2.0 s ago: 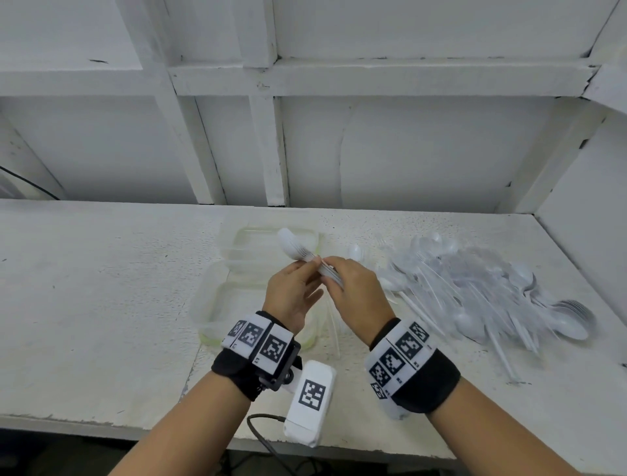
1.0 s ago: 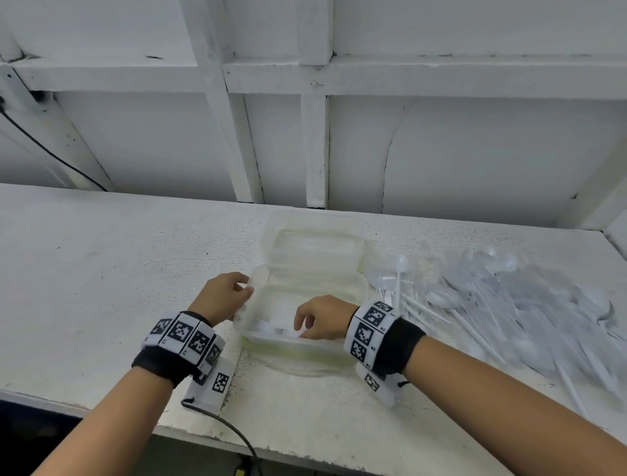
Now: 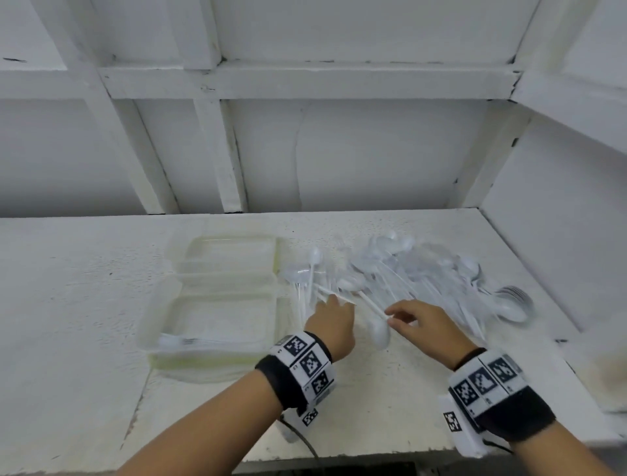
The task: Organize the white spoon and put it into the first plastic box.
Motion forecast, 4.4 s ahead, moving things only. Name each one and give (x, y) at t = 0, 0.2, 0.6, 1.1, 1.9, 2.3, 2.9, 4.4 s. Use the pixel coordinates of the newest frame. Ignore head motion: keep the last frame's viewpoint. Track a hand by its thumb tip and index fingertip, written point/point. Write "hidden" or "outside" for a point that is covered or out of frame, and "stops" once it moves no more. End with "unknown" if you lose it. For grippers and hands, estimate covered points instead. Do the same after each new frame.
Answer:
second bunch of white plastic spoons: hidden hidden hidden (322, 285) (301, 260) (321, 278) (363, 291) (340, 267)
left hand: (343, 326)/(348, 307) (330, 331)/(338, 307) (328, 284)/(325, 286) (333, 276)/(312, 278) (301, 235)/(307, 237) (332, 273)/(334, 275) (384, 303)/(373, 311) (338, 279)/(345, 279)
right hand: (388, 320)/(383, 312) (391, 326)/(385, 318) (396, 338)/(369, 320) (366, 338)/(375, 331) (368, 257)/(368, 245) (363, 360)/(383, 363) (416, 292)/(415, 299) (400, 290)/(392, 294)

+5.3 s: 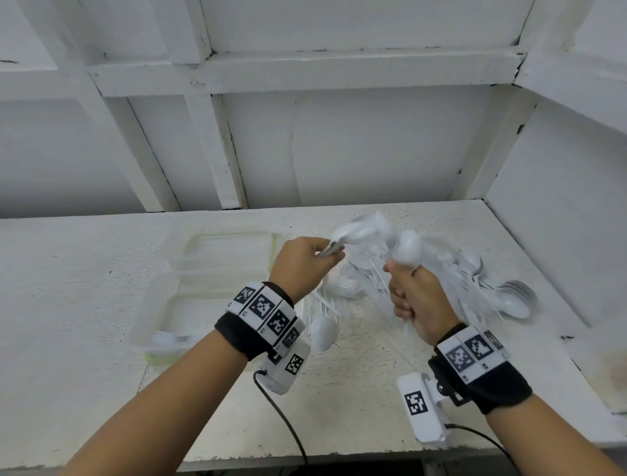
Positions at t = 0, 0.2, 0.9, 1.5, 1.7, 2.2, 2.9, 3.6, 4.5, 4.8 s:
second bunch of white plastic spoons: (335, 243) (321, 225) (330, 272) (337, 252) (336, 254) (330, 263) (335, 265) (325, 257) (321, 259) (314, 260)
left hand: (344, 247)/(342, 264) (328, 233)/(321, 250) (336, 292)/(341, 284) (316, 259)/(323, 260) (316, 258)/(328, 267) (318, 257)/(343, 271) (329, 278)/(346, 278) (318, 258)/(324, 259) (326, 256)/(332, 260) (319, 255)/(325, 258)
right hand: (387, 260)/(388, 273) (373, 262)/(375, 275) (364, 271)/(362, 272) (332, 235)/(334, 219) (338, 235)/(339, 236) (327, 242)/(332, 239) (329, 253)/(336, 254) (340, 239)/(339, 238) (328, 242)/(317, 246) (319, 242)/(311, 242)

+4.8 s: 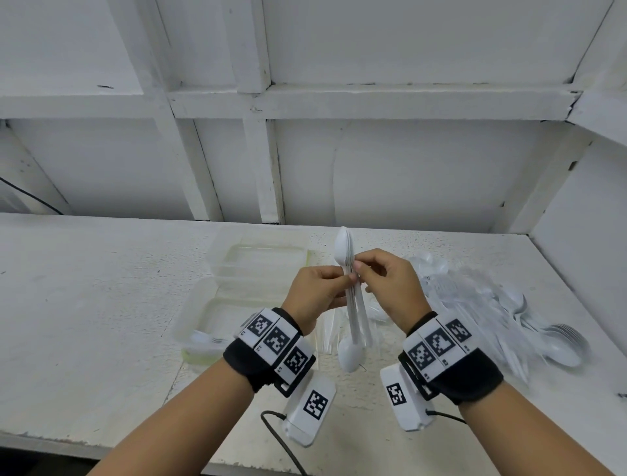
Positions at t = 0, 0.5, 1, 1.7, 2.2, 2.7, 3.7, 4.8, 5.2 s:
second bunch of white plastic spoons: (351, 279) (328, 266) (278, 252) (220, 329) (218, 334) (228, 337) stops
third bunch of white plastic spoons: hidden hidden hidden hidden hidden hidden (353, 271) (342, 260) (351, 322)
left hand: (356, 274)/(362, 278) (333, 260)/(337, 263) (270, 271)/(273, 276) (195, 292)/(204, 286) (195, 291)/(203, 285) (194, 285)/(191, 277) (351, 291)/(352, 301) (333, 280)/(335, 285) (360, 343)/(342, 351)
right hand: (356, 262)/(349, 261) (337, 263)/(333, 249) (292, 264)/(293, 252) (240, 332)/(236, 325) (240, 335)/(234, 327) (243, 316)/(239, 294) (409, 324)/(398, 320) (370, 327)/(353, 311) (410, 284)/(415, 283)

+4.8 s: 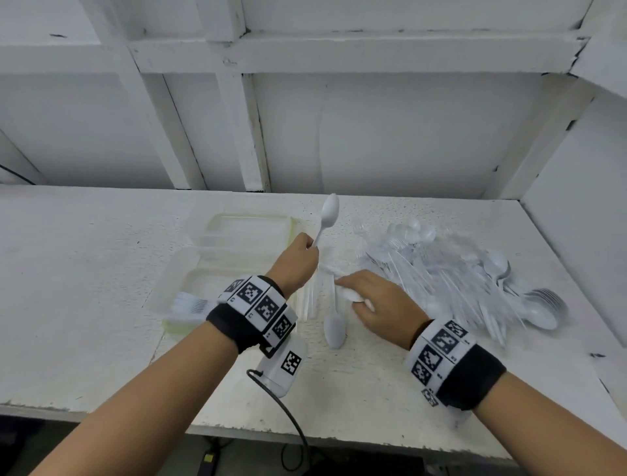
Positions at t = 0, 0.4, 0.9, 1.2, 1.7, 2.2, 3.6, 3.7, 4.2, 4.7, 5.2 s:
third bunch of white plastic spoons: (322, 228) (333, 290) (331, 295) (325, 278) (317, 247) (351, 304) (299, 256) (300, 257) (312, 251) (304, 253) (332, 252)
left hand: (313, 248)/(315, 253) (342, 310)/(322, 318) (329, 317)/(312, 320) (314, 291)/(309, 301) (332, 255)/(325, 268) (330, 315)/(342, 316) (305, 268)/(310, 272) (303, 270)/(309, 271) (312, 271)/(319, 263) (302, 271)/(309, 264) (339, 270)/(336, 274)
right hand: (349, 294)/(334, 280) (391, 251)/(396, 250) (385, 252)/(386, 255) (365, 272)/(367, 261) (349, 284)/(341, 289) (397, 266)/(388, 267) (336, 267)/(341, 268) (329, 277)/(340, 277) (353, 278)/(367, 284) (346, 284)/(349, 283) (419, 244)/(422, 250)

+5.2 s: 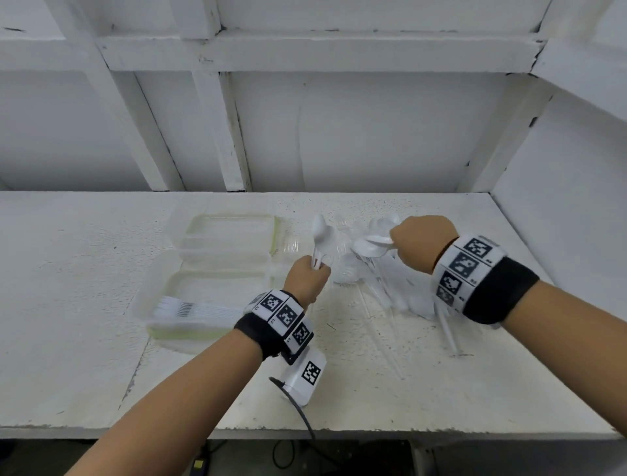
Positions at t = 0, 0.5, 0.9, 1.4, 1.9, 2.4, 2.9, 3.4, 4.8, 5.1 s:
third bunch of white plastic spoons: (317, 248) (345, 254) (347, 261) (352, 262) (350, 258) (315, 213) (305, 241) (312, 255) (319, 260) (327, 247)
left hand: (324, 266)/(322, 270) (353, 281)/(336, 268) (344, 282)/(333, 279) (343, 280)/(338, 281) (347, 283)/(339, 279) (314, 241)/(313, 241) (308, 234)/(309, 249) (311, 253)/(323, 260) (322, 257)/(334, 260) (317, 251)/(328, 256)
right hand: (401, 237)/(403, 243) (415, 261)/(415, 272) (400, 258)/(393, 271) (397, 265)/(393, 278) (401, 262)/(392, 271) (354, 250)/(359, 258) (327, 275)/(326, 276) (354, 245)/(353, 244) (340, 231)/(342, 245) (329, 241)/(331, 245)

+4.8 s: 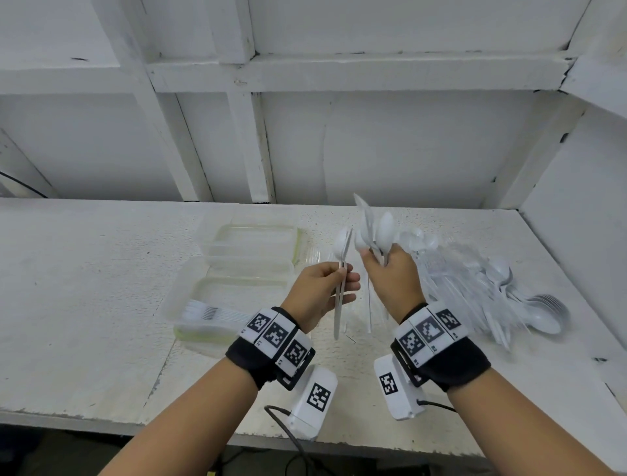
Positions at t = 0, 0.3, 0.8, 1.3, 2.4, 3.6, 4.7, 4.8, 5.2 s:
third bunch of white plastic spoons: (341, 270) (349, 258) (344, 261) (332, 266) (336, 268) (334, 275) (324, 277) (322, 278) (304, 270)
left hand: (344, 268)/(356, 271) (339, 261)/(350, 267) (340, 263)/(352, 271) (333, 267)/(347, 273) (337, 267)/(350, 268) (334, 279)/(346, 281) (328, 270)/(339, 275) (327, 271)/(336, 275) (313, 274)/(318, 279)
right hand: (363, 242)/(364, 256) (351, 252)/(353, 256) (346, 247)/(339, 251) (360, 241)/(361, 243) (339, 264)/(334, 258) (336, 255)/(336, 256) (331, 263)/(326, 254) (331, 264)/(323, 253) (307, 285)/(304, 257)

